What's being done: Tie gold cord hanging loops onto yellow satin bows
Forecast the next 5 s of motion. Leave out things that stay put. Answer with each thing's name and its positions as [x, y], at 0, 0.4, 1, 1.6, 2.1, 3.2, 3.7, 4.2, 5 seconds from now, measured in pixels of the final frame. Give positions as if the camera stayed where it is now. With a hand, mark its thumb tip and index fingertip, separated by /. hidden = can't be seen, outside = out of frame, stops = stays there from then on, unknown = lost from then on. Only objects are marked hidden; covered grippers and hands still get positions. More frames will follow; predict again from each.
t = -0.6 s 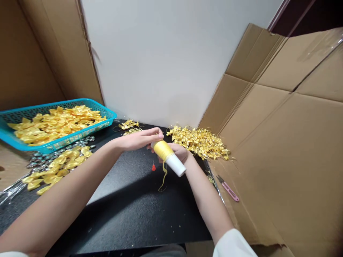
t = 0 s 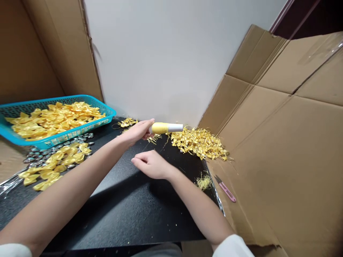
yellow thread spool: [166, 128] [168, 164] [169, 140] [170, 135] [174, 131] [185, 146] [184, 138] [181, 140] [184, 142]
length of thin yellow thread: hidden hidden hidden hidden [152, 164] [115, 109] [150, 171] [146, 167] [132, 146]
left hand: [156, 121]/[155, 131] [169, 142]/[163, 147] [164, 131]/[158, 140] [161, 123]/[158, 133] [165, 135]/[167, 137] [86, 83]/[96, 102] [155, 139]/[155, 135] [173, 146]/[165, 152] [143, 126]/[134, 132]

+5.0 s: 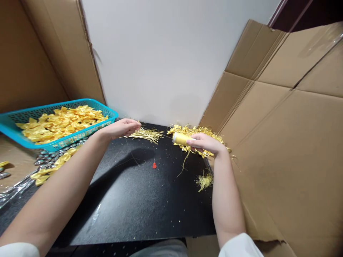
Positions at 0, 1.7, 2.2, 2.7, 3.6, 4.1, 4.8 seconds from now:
yellow thread spool: [185, 140] [194, 140] [204, 138] [194, 138] [182, 142] [193, 139] [180, 135]
length of thin yellow thread: [134, 146] [113, 148] [68, 107] [130, 156] [133, 143] [115, 152] [115, 147]
left hand: [144, 126]/[136, 132] [74, 103]/[65, 109] [35, 94]/[28, 100] unknown
right hand: [185, 143]/[192, 148] [194, 142]/[203, 148] [203, 140]/[211, 147] [193, 140]/[201, 146] [182, 145]/[189, 151] [190, 142]/[201, 148] [179, 138]/[185, 144]

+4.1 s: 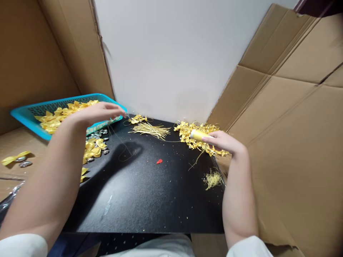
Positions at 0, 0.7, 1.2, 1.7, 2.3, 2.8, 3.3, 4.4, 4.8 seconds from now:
yellow thread spool: [202, 136] [190, 131] [193, 130] [197, 135] [202, 131] [190, 138] [184, 131] [175, 125] [172, 123]
pink thread snips: hidden hidden hidden hidden hidden hidden [235, 183] [174, 138] [172, 140]
length of thin yellow thread: [124, 146] [126, 141] [139, 140] [124, 143] [145, 151] stops
left hand: [123, 112]/[117, 114] [182, 140]/[183, 138] [155, 113]/[144, 118] [120, 117]/[111, 118] [150, 120]/[148, 105] [179, 137]/[180, 131] [174, 132]/[175, 128] [167, 119]/[165, 128] [164, 117]/[163, 125]
right hand: [199, 139]/[210, 146] [189, 134]/[194, 141] [193, 134]/[199, 141] [196, 137]/[204, 144] [201, 135]/[208, 142] [201, 142]/[201, 139] [235, 183]/[236, 189] [171, 136]/[171, 142] [171, 139]/[173, 146]

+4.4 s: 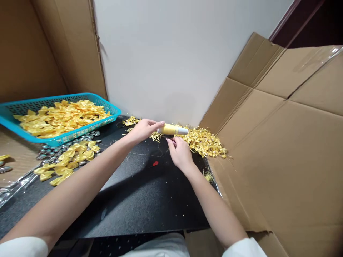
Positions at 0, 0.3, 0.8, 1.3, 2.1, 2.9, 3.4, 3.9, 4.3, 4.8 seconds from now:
yellow thread spool: [173, 129] [170, 127] [200, 145] [231, 159] [237, 164] [245, 170] stops
pink thread snips: [173, 141] [171, 143] [223, 139] [240, 148] [245, 157] [252, 169] [245, 191] [244, 195] stops
length of thin yellow thread: [142, 153] [142, 153] [142, 153] [142, 153] [142, 153] [142, 153] [141, 154] [129, 152] [131, 152] [134, 144]
left hand: [165, 123]/[162, 131] [162, 121]/[160, 129] [182, 140]/[183, 144] [168, 134]/[166, 135] [167, 136]/[164, 136] [160, 136]/[157, 135] [149, 152]/[147, 151] [136, 134]/[133, 134] [132, 133]/[129, 133] [145, 139]/[147, 134]
right hand: [169, 139]/[168, 144] [168, 142]/[170, 149] [205, 139]/[215, 142] [232, 149]/[234, 149] unknown

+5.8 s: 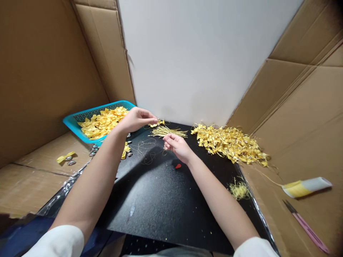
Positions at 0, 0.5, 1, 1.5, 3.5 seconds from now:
length of thin yellow thread: [153, 146] [159, 144] [179, 141] [190, 154] [188, 149]
left hand: [159, 123]/[156, 123] [105, 90]/[109, 91] [144, 121]/[142, 123] [167, 124]/[165, 116] [136, 16]/[131, 27]
right hand: [163, 137]/[164, 140] [193, 118]/[195, 123] [246, 57]/[249, 59] [225, 64]/[229, 59] [217, 118]/[220, 101]

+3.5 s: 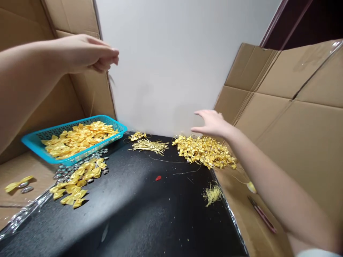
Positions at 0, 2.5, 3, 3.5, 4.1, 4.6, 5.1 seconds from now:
length of thin yellow thread: [166, 161] [190, 69] [175, 111] [155, 166] [156, 172] [157, 170] [157, 167]
left hand: [117, 56]/[112, 63] [131, 146]/[124, 152] [121, 156]/[127, 145] [163, 23]/[180, 52] [162, 46]/[173, 68] [159, 51]/[169, 71] [163, 123]/[153, 130]

